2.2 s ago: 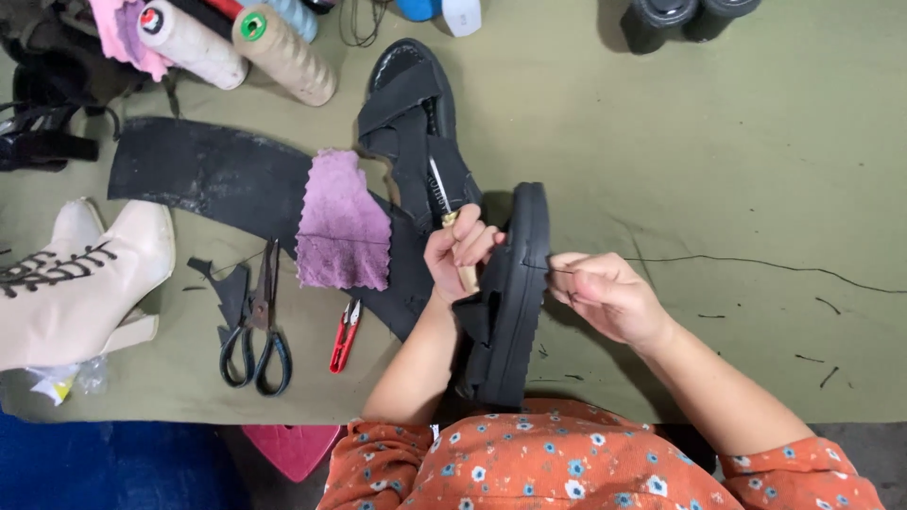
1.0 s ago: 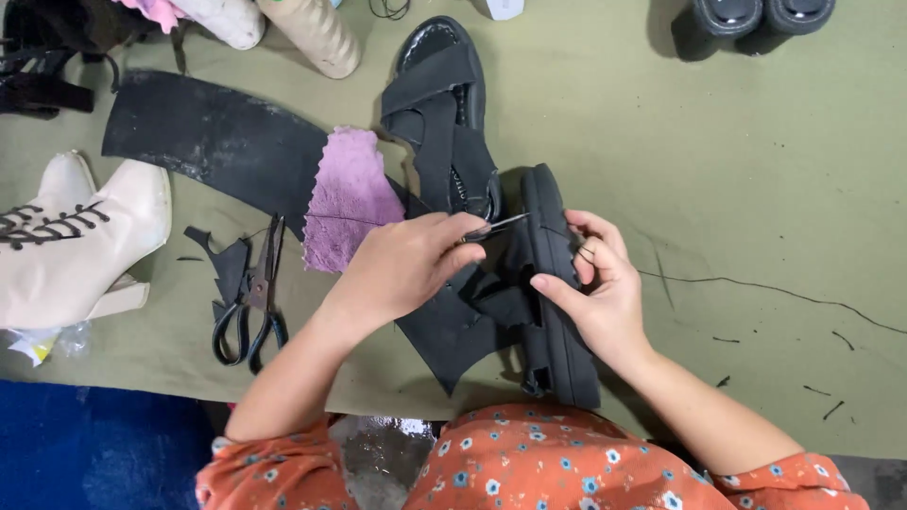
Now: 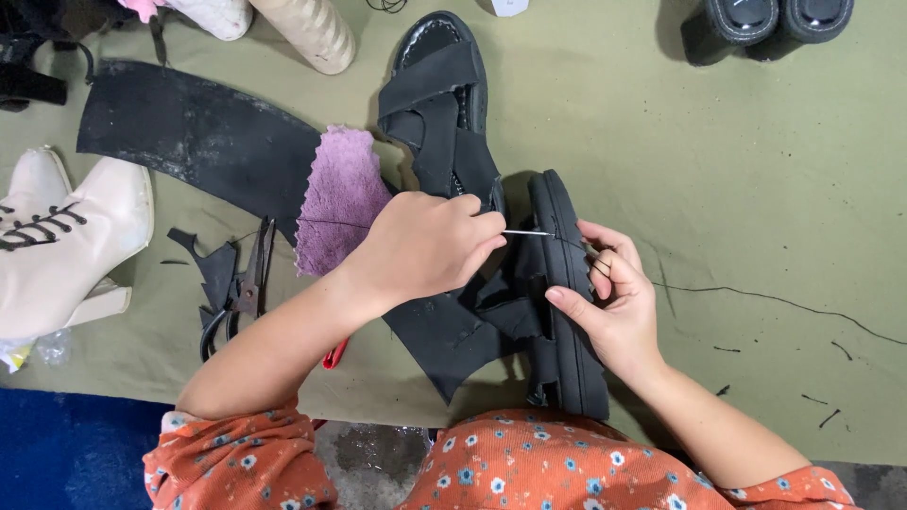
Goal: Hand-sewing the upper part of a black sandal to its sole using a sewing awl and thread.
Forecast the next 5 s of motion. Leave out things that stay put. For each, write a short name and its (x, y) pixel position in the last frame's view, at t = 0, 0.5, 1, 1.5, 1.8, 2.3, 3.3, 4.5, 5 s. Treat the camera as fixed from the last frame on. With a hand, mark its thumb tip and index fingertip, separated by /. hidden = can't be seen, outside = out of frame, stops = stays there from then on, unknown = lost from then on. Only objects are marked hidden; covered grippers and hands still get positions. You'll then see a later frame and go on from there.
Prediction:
black cross-strap sandal: (561, 295) (563, 293) (567, 286) (569, 284) (568, 284) (562, 282) (588, 292) (596, 307) (659, 310)
wooden-handled sewing awl: (496, 232) (505, 218) (511, 215) (515, 215) (515, 205) (522, 231) (480, 210) (477, 269) (429, 264)
long black thread: (658, 285) (660, 287) (662, 285) (664, 284) (662, 285) (654, 281) (701, 290) (719, 288) (733, 242)
left hand: (493, 232)/(478, 241) (501, 217)/(485, 221) (498, 209)/(478, 214) (500, 208)/(483, 211) (507, 198)/(505, 197) (501, 230)/(486, 250) (494, 221)/(491, 207) (484, 266)/(469, 281) (450, 270)/(447, 260)
right hand: (545, 292)/(604, 303) (548, 292)/(607, 305) (553, 293)/(611, 303) (557, 292)/(613, 303) (555, 292)/(611, 304) (549, 288)/(610, 300) (627, 256)/(644, 290) (654, 233)/(663, 276) (814, 207)/(849, 243)

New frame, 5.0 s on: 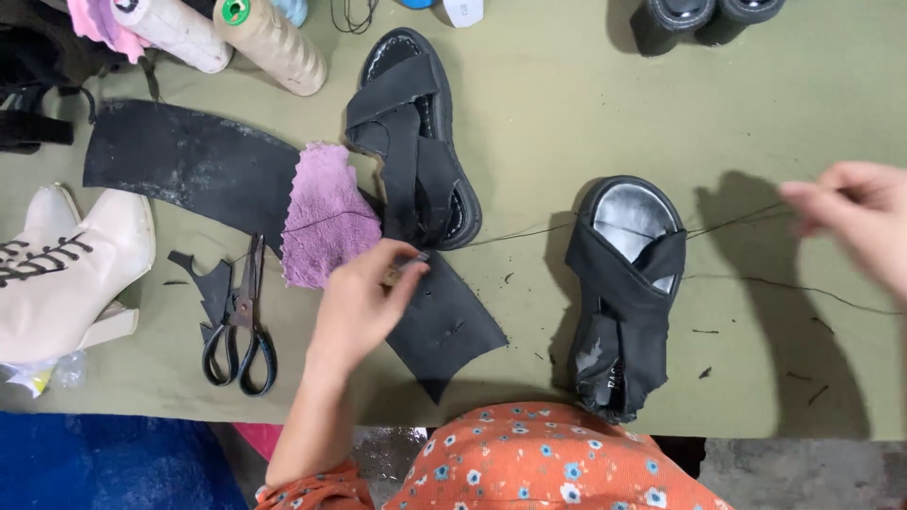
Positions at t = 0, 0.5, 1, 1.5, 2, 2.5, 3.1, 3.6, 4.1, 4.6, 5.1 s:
black cross-strap sandal: (625, 295) (644, 300) (588, 299) (595, 290) (592, 289) (596, 288) stops
wooden-handled sewing awl: (402, 265) (592, 307) (549, 342) (560, 333) (523, 304) (564, 239) (572, 244) (572, 241) (562, 241) stops
long black thread: (717, 227) (752, 228) (669, 205) stops
left hand: (422, 269)/(420, 261) (601, 312)/(592, 290) (545, 332)/(581, 314) (551, 323)/(596, 298) (533, 319)/(549, 251) (554, 266)/(569, 219) (561, 258)/(580, 223) (562, 256)/(576, 227) (562, 251)/(577, 231) (566, 247)/(580, 231) (561, 246)/(570, 237)
right hand: (790, 185)/(829, 218) outside outside/(834, 146) (668, 275)/(635, 258) (663, 272)/(640, 258) (624, 249)/(640, 251) stops

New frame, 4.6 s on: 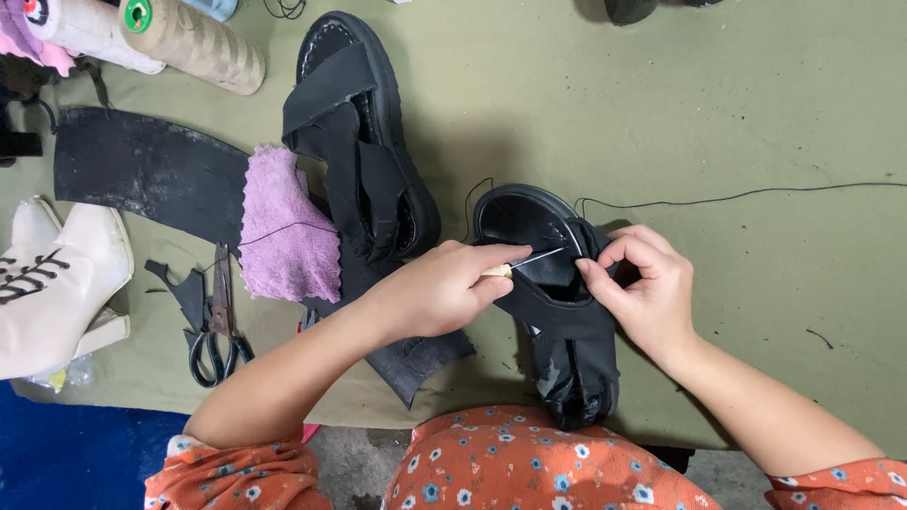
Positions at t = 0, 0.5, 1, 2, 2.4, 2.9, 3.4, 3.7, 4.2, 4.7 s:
black cross-strap sandal: (554, 302) (554, 301) (554, 306) (552, 277) (550, 265) (558, 257) (561, 258) (563, 257) (570, 253) (572, 251)
wooden-handled sewing awl: (506, 268) (507, 266) (516, 268) (539, 264) (537, 268) (553, 246) (559, 252) (559, 257) (574, 238) (575, 245)
left hand: (504, 282)/(527, 255) (503, 276)/(522, 256) (507, 286)/(503, 268) (522, 285)/(504, 272) (537, 287)/(512, 285) (537, 269)/(522, 260) (538, 270)/(528, 260) (542, 275)/(543, 289) (540, 253)/(541, 242) (577, 259)/(547, 270)
right hand: (584, 259)/(603, 268) (585, 260)/(604, 268) (582, 296)/(594, 263) (548, 373)/(559, 293) (547, 364)/(555, 296) (555, 355)/(556, 291) (561, 348)/(556, 292) (566, 349)/(558, 293) (568, 346)/(556, 294) (573, 340)/(560, 294)

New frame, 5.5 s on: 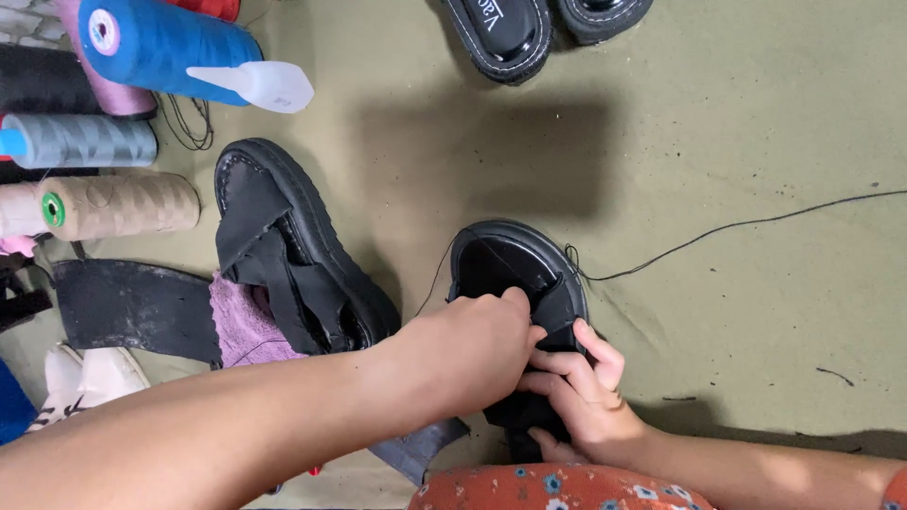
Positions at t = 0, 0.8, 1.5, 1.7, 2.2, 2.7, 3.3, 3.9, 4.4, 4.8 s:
black cross-strap sandal: (536, 320) (539, 340) (470, 467) (465, 471) (483, 485) (494, 481) (495, 488) stops
wooden-handled sewing awl: (527, 326) (537, 313) (416, 441) (411, 446) (434, 450) (444, 442) (454, 452) stops
long black thread: (635, 269) (635, 269) (635, 269) (595, 320) (582, 300) (576, 309) (589, 331) (584, 350) (582, 340) (584, 337)
left hand: (538, 333)/(500, 340) (546, 329)/(509, 325) (434, 460)/(416, 442) (434, 466)/(405, 445) (454, 470)/(420, 451) (460, 456)/(428, 450) (470, 470)/(439, 458) (473, 472)/(443, 460) (466, 478)/(449, 460) (465, 477)/(455, 454)
right hand: (549, 422)/(519, 380) (541, 423)/(521, 383) (505, 458)/(459, 372) (557, 437)/(560, 434) (601, 506)/(553, 509) (523, 431)/(514, 416) (532, 451)/(554, 442) (523, 482)/(550, 480) (526, 470)/(548, 468) (529, 466)/(541, 457)

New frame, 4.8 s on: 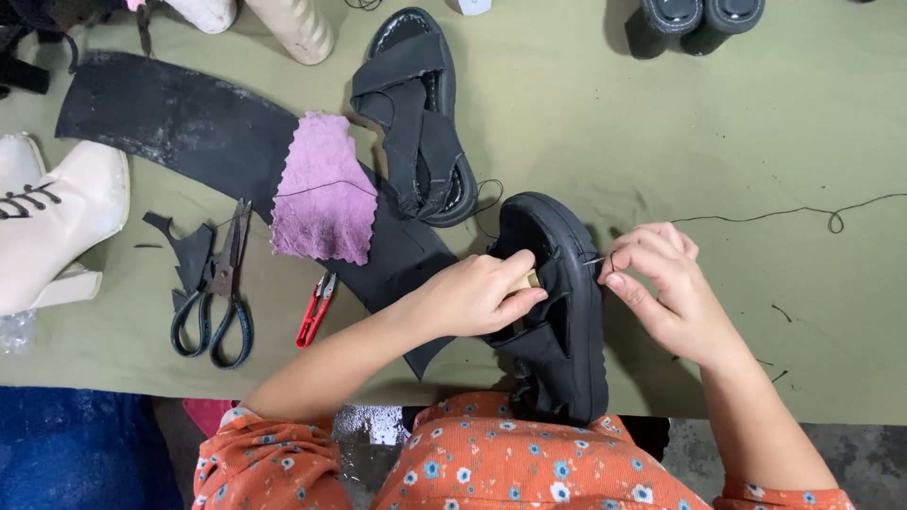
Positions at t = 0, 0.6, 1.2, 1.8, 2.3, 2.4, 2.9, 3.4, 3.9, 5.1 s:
wooden-handled sewing awl: (529, 279) (526, 279) (525, 281) (524, 280) (522, 279) (521, 279) (533, 277) (525, 296) (526, 301) (532, 279)
long black thread: (612, 258) (606, 264) (616, 254) (608, 256) (602, 265) (601, 266) (635, 246) (629, 264) (634, 263) (660, 259)
left hand: (538, 294)/(520, 288) (536, 292)/(518, 286) (536, 293)/(517, 288) (534, 294)/(516, 289) (532, 293)/(516, 289) (530, 294)/(514, 289) (535, 290)/(532, 266) (533, 309)/(539, 254) (532, 316)/(540, 258) (540, 291)/(535, 238)
right hand: (609, 276)/(610, 282) (605, 287)/(597, 299) (607, 269)/(622, 270) (611, 258)/(623, 243) (601, 277)/(614, 243) (603, 278)/(614, 242) (613, 261)/(602, 261) (659, 303)/(638, 324) (608, 296)/(609, 271) (545, 304)/(563, 294)

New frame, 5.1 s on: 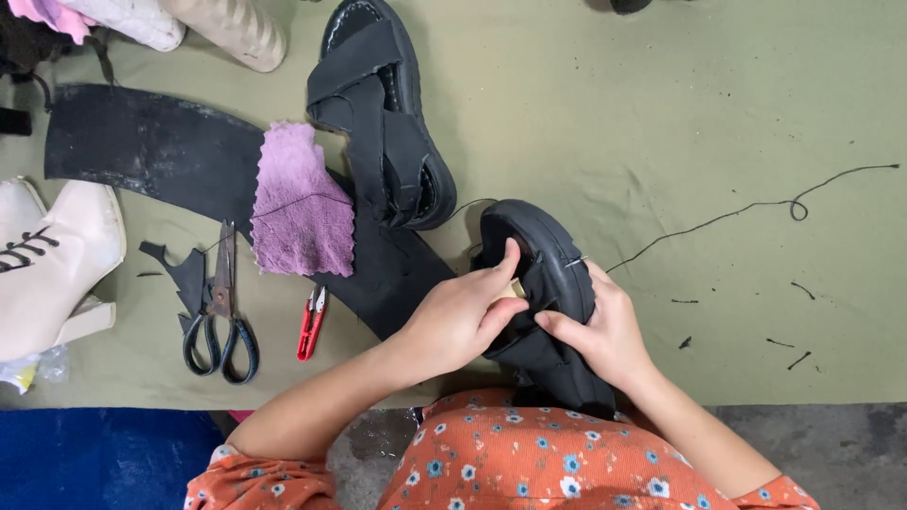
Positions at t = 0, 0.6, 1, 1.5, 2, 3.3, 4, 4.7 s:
wooden-handled sewing awl: (513, 289) (499, 297) (495, 301) (493, 309) (480, 342) (482, 331) (482, 318) (481, 305)
left hand: (521, 303)/(515, 242) (493, 300)/(512, 244) (487, 304)/(513, 252) (485, 314)/(511, 259) (487, 336)/(511, 290) (481, 347)/(504, 282) (493, 319)/(508, 284) (488, 305)/(520, 255)
right hand: (529, 314)/(549, 300) (527, 319)/(548, 303) (533, 322)/(550, 303) (538, 326)/(552, 275) (535, 328)/(553, 250) (530, 336)/(549, 261) (529, 327)/(540, 250) (543, 315)/(562, 236)

